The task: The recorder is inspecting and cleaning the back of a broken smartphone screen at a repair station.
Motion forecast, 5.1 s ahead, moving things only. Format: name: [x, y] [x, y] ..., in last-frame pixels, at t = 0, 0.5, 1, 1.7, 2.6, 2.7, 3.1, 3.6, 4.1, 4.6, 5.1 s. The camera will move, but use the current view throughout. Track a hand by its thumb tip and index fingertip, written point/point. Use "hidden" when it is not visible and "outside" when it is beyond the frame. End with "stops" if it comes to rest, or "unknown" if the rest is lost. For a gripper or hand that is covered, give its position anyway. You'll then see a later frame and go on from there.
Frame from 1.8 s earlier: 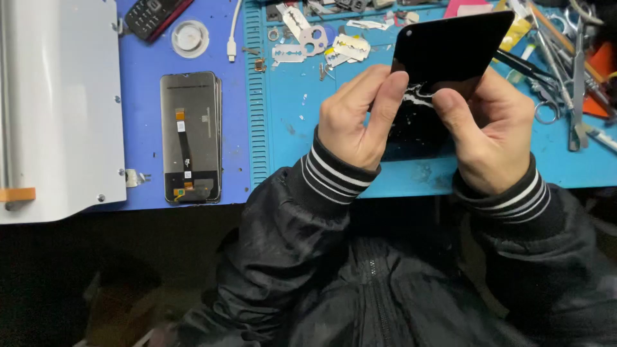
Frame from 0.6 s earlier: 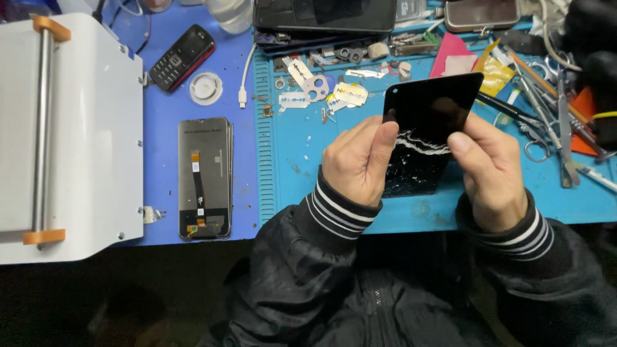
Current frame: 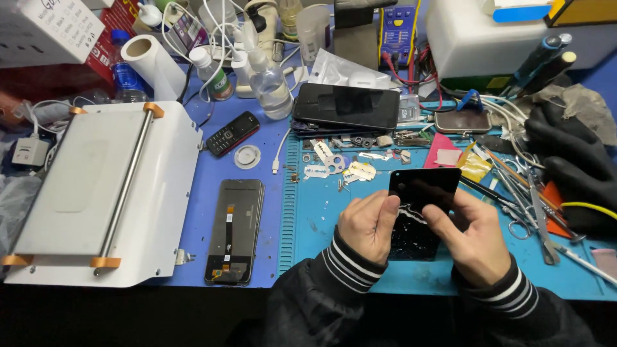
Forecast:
left hand: [393, 200]/[383, 225] [393, 202]/[384, 229] [394, 203]/[386, 229] [395, 204]/[388, 231] [391, 201]/[387, 230] [390, 203]/[388, 232] [387, 204]/[392, 228] [386, 204]/[395, 225] [375, 205]/[387, 225] [399, 203]/[391, 203] [409, 203]/[385, 220]
right hand: [427, 210]/[421, 186] [425, 212]/[414, 192] [420, 220]/[420, 194] [420, 201]/[420, 198] [400, 212]/[411, 206] [403, 217]/[415, 207] [398, 209]/[409, 205] [398, 205]/[408, 202] [426, 203]/[416, 197] [426, 205]/[418, 200] [423, 206]/[413, 205]

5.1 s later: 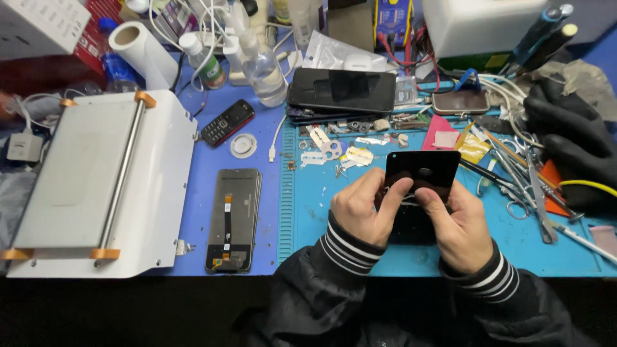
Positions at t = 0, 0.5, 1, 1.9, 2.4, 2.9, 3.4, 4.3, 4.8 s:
left hand: [409, 182]/[384, 200] [413, 179]/[386, 192] [420, 180]/[387, 193] [397, 182]/[389, 193] [403, 176]/[393, 188] [417, 178]/[392, 186] [388, 178]/[392, 170] [392, 180]/[397, 186] [397, 177]/[397, 189]

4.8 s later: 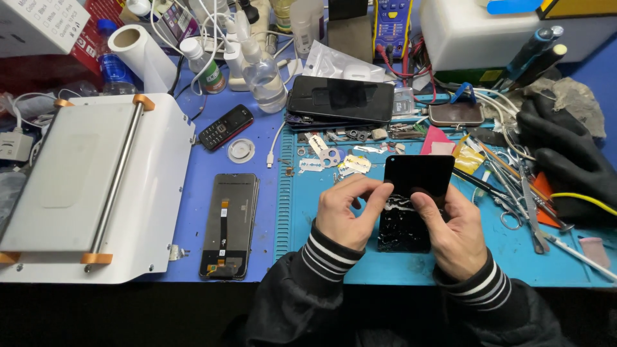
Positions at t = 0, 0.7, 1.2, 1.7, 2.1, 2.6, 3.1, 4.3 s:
left hand: [391, 186]/[391, 197] [390, 193]/[390, 191] [389, 187]/[391, 190] [385, 190]/[388, 187] [392, 201]/[391, 190] [387, 201]/[387, 199] [392, 199]/[386, 205] [392, 195]/[388, 196]

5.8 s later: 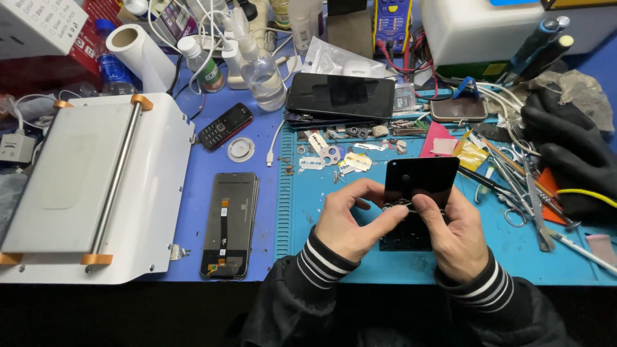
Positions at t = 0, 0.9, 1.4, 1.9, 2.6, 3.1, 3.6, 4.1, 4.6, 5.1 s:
left hand: [406, 209]/[396, 200] [405, 197]/[395, 201] [398, 188]/[393, 200] [409, 211]/[393, 191] [398, 202]/[396, 202] [387, 194]/[390, 204] stops
right hand: [416, 195]/[412, 195] [417, 194]/[410, 192] [417, 194]/[411, 190] [417, 192]/[410, 191] [411, 186]/[414, 178] [403, 203]/[412, 181] [398, 202]/[411, 185] [407, 198]/[416, 173] [411, 195]/[415, 194] [416, 191]/[417, 188]

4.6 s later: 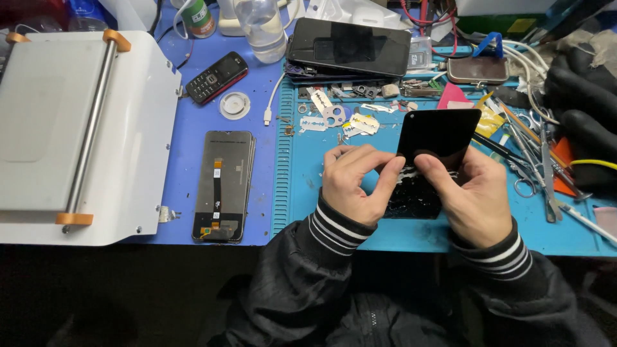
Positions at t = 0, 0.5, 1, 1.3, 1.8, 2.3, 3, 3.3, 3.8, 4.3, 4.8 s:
right hand: [423, 159]/[426, 158] [428, 155]/[429, 153] [440, 161]/[431, 144] [425, 170]/[427, 156] [426, 168]/[426, 153] [430, 170]/[431, 154] [426, 175]/[428, 155] [430, 158]/[431, 157] [436, 161]/[432, 148] [440, 168]/[431, 147] [437, 171]/[432, 145]

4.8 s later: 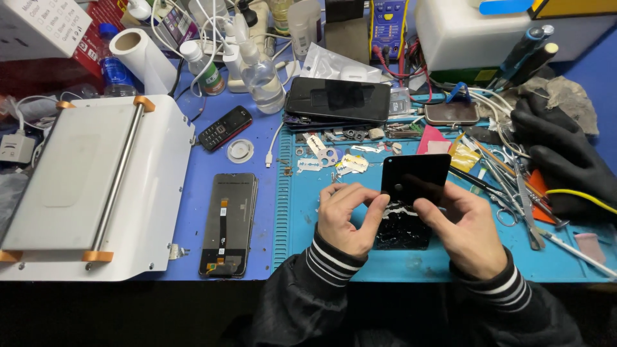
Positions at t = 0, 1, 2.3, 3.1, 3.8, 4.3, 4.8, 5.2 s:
right hand: [418, 204]/[414, 180] [418, 211]/[413, 187] [424, 203]/[426, 201] [436, 209]/[429, 194] [429, 196]/[434, 206] [437, 198]/[438, 211] [441, 200]/[441, 209] [441, 221]/[439, 204]

